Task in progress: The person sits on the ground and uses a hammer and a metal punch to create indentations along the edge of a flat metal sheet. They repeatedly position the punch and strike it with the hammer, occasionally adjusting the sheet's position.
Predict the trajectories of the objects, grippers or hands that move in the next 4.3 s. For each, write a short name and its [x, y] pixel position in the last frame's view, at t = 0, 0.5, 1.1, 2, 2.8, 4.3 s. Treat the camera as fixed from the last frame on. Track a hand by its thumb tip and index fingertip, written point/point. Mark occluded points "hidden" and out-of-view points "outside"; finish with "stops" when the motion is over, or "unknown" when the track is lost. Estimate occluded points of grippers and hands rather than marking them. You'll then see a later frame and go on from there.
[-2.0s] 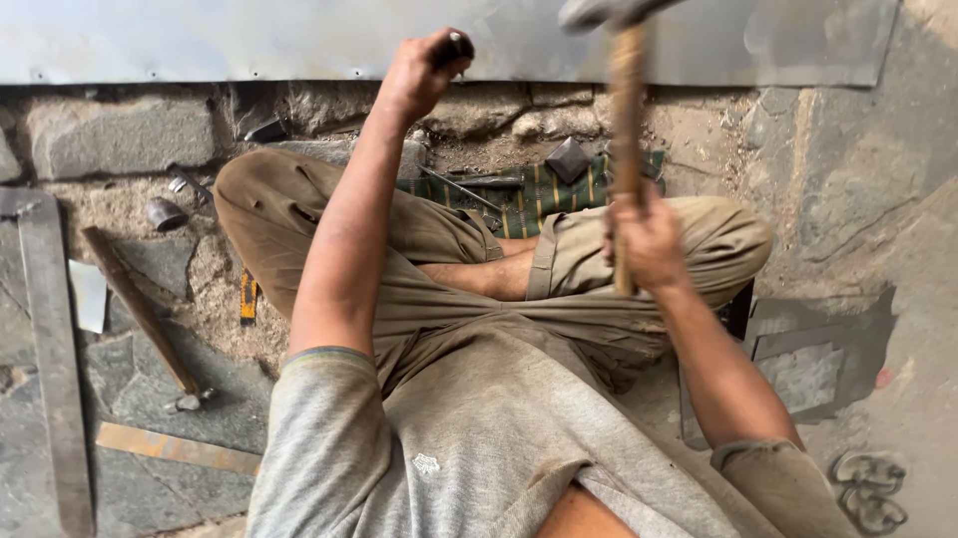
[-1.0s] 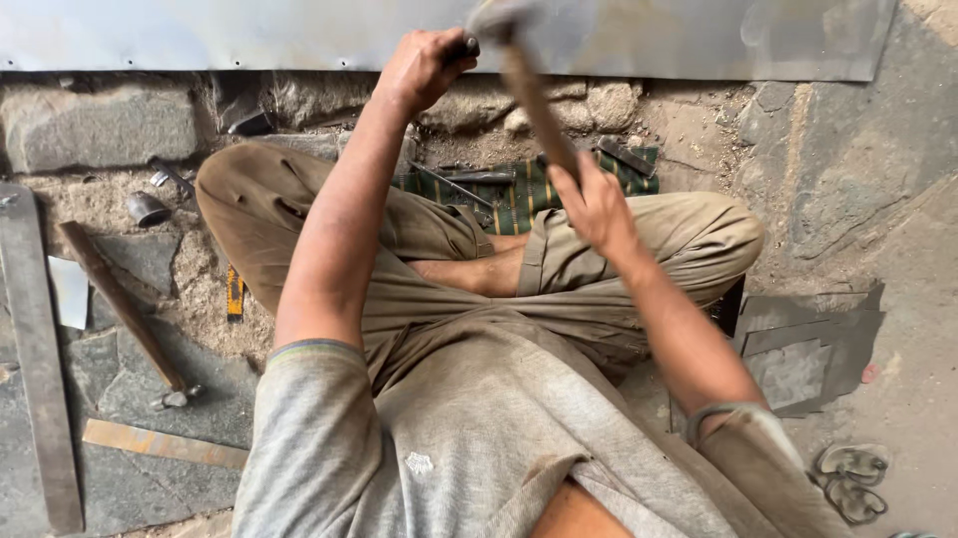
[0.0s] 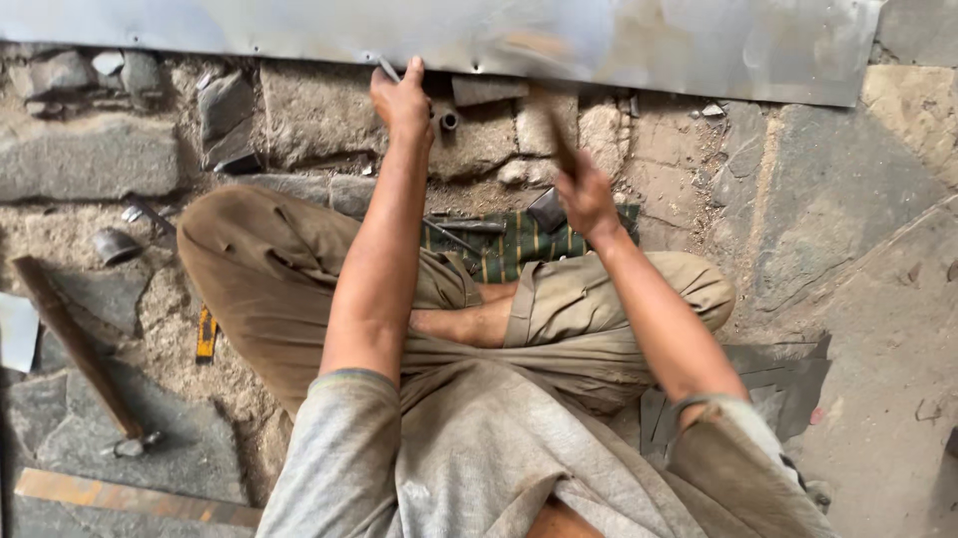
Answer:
large ball-peen hammer with wooden handle: [557, 127] [550, 109] [563, 120] [583, 190] [605, 193] [630, 153]
dark metal punch: [400, 84] [389, 89] [366, 94] [262, 128] [407, 95] [384, 123]
long flat silver metal sheet: [419, 27] [419, 30] [412, 40] [387, 78] [390, 77] [379, 51]
left hand: [415, 63]/[400, 69] [403, 68]/[385, 71] [379, 75]/[358, 78] [272, 104]/[269, 110] [410, 88]/[380, 77] [412, 104]/[401, 113]
right hand: [557, 163]/[565, 168] [560, 158]/[556, 166] [569, 170]/[569, 176] [596, 211]/[575, 237] [616, 234]/[585, 254] [639, 217]/[609, 224]

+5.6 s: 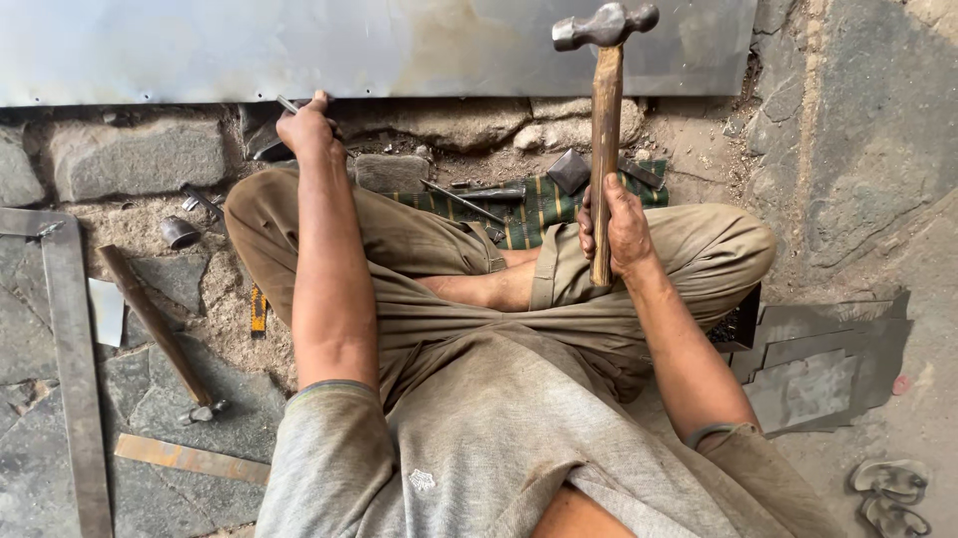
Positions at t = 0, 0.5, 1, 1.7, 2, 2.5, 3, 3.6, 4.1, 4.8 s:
large ball-peen hammer with wooden handle: [605, 142] [602, 150] [611, 160] [730, 139] [607, 123] [798, 87] [592, 80] [606, 143] [607, 149] [642, 138]
dark metal punch: [301, 115] [297, 111] [421, 63] [467, 60] [443, 64] [404, 74] [400, 63] [303, 110] [304, 110] [420, 62]
long flat silver metal sheet: [367, 45] [364, 48] [360, 49] [370, 50] [370, 50] [358, 9] [358, 7] [328, 51] stops
left hand: [319, 92]/[315, 101] [311, 97]/[312, 105] [418, 53]/[398, 44] [481, 65]/[467, 60] [453, 63]/[451, 61] [421, 50]/[410, 60] [414, 37]/[398, 48] [311, 76]/[309, 87] [316, 87]/[314, 86] [420, 48]/[406, 39]
right hand: [616, 175]/[588, 201] [616, 181]/[589, 206] [629, 195]/[594, 220] [595, 175]/[593, 163] [615, 173]/[600, 188] [737, 176]/[697, 168] [596, 143]/[586, 158] [620, 174]/[591, 200] [617, 181]/[588, 204] [649, 194]/[610, 209]

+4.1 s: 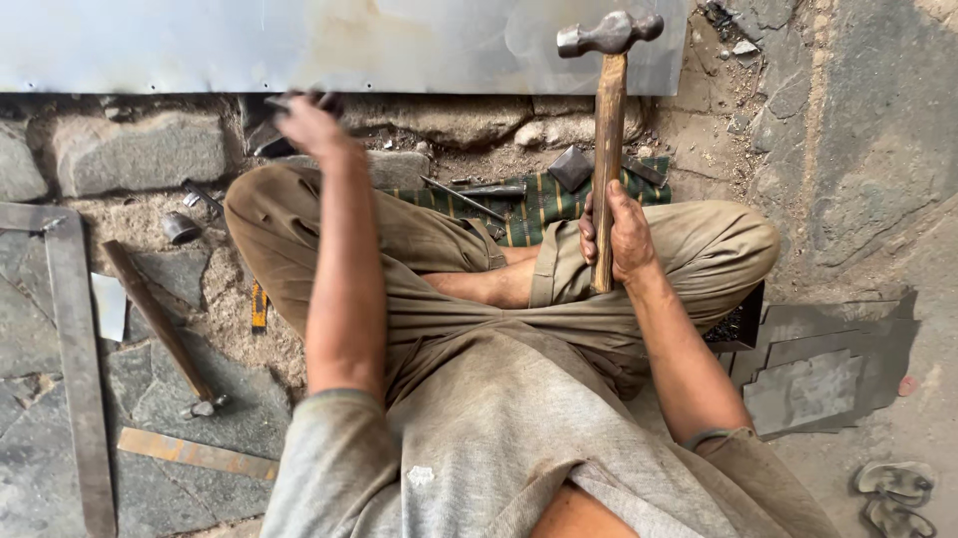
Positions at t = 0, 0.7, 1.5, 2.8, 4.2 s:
large ball-peen hammer with wooden handle: [608, 146] [643, 136] [585, 118] [629, 137] [613, 181]
dark metal punch: [302, 106] [419, 57] [450, 55] [314, 95] [428, 59]
long flat silver metal sheet: [329, 43] [331, 45] [340, 44] [316, 29] [301, 34]
left hand: [315, 83]/[313, 82] [419, 43]/[405, 34] [472, 59]/[470, 52] [336, 69]/[324, 72] [424, 44]/[399, 39]
right hand: [618, 179]/[588, 202] [650, 193]/[611, 207] [604, 169]/[594, 183] [637, 171]/[610, 200] [628, 208]/[601, 234]

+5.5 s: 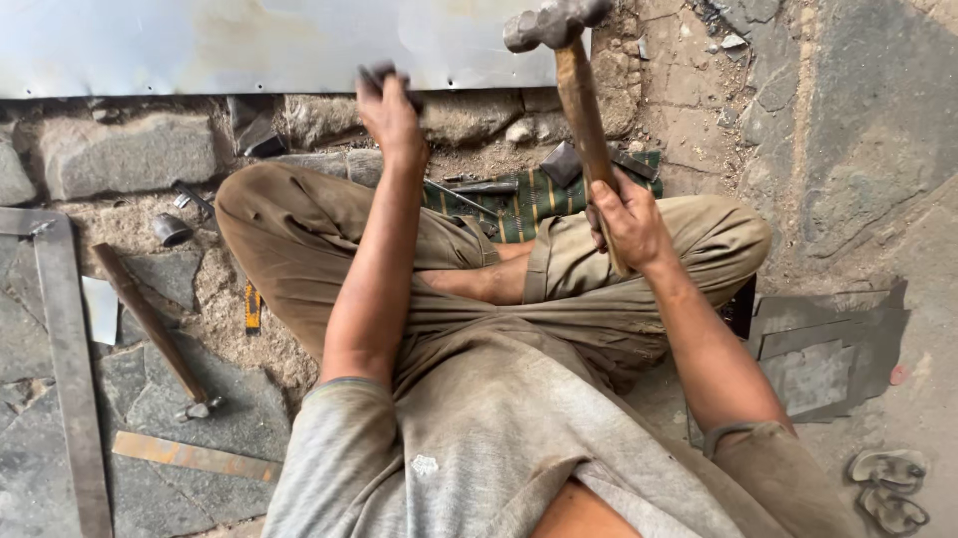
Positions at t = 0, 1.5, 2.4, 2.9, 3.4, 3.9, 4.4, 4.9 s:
large ball-peen hammer with wooden handle: [585, 127] [573, 210] [544, 219] [544, 219] [544, 219] [550, 204] [823, 213] [576, 132]
dark metal punch: [386, 85] [313, 92] [350, 123] [331, 119] [413, 71] [429, 48] [457, 62] [384, 121]
long flat silver metal sheet: [287, 45] [257, 35] [258, 43] [256, 42] [252, 46] [245, 47] [245, 47] [226, 43]
left hand: [404, 82]/[395, 73] [340, 73]/[319, 77] [321, 77]/[339, 90] [326, 87]/[332, 94] [404, 55]/[384, 53] [441, 53]/[430, 45] [470, 71]/[466, 61] [394, 87]/[378, 96]
right hand: [598, 188]/[589, 199] [577, 206]/[574, 236] [499, 67]/[496, 70] [495, 70]/[494, 78] [498, 70]/[500, 79] [541, 215]/[539, 216] [602, 160]/[609, 140] [585, 169]/[576, 177]

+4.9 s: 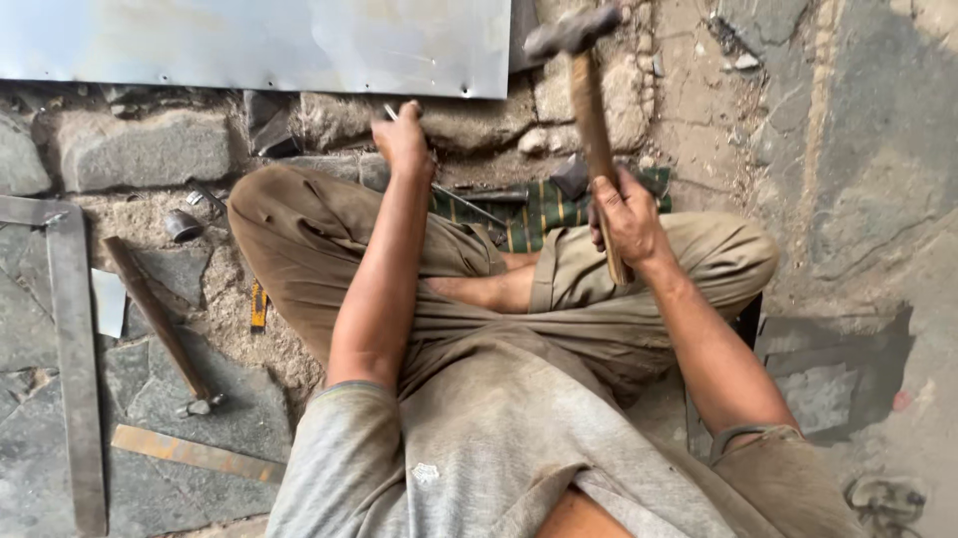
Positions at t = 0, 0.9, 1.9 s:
large ball-peen hammer with wooden handle: [596, 142] [590, 66] [597, 234]
dark metal punch: [401, 124] [417, 52] [390, 141]
long flat silver metal sheet: [251, 42] outside [211, 73]
left hand: [413, 90]/[397, 99] [437, 33]/[412, 52] [376, 107]/[382, 113]
right hand: [602, 179]/[592, 186] [581, 134]/[580, 123] [567, 57]/[539, 27]

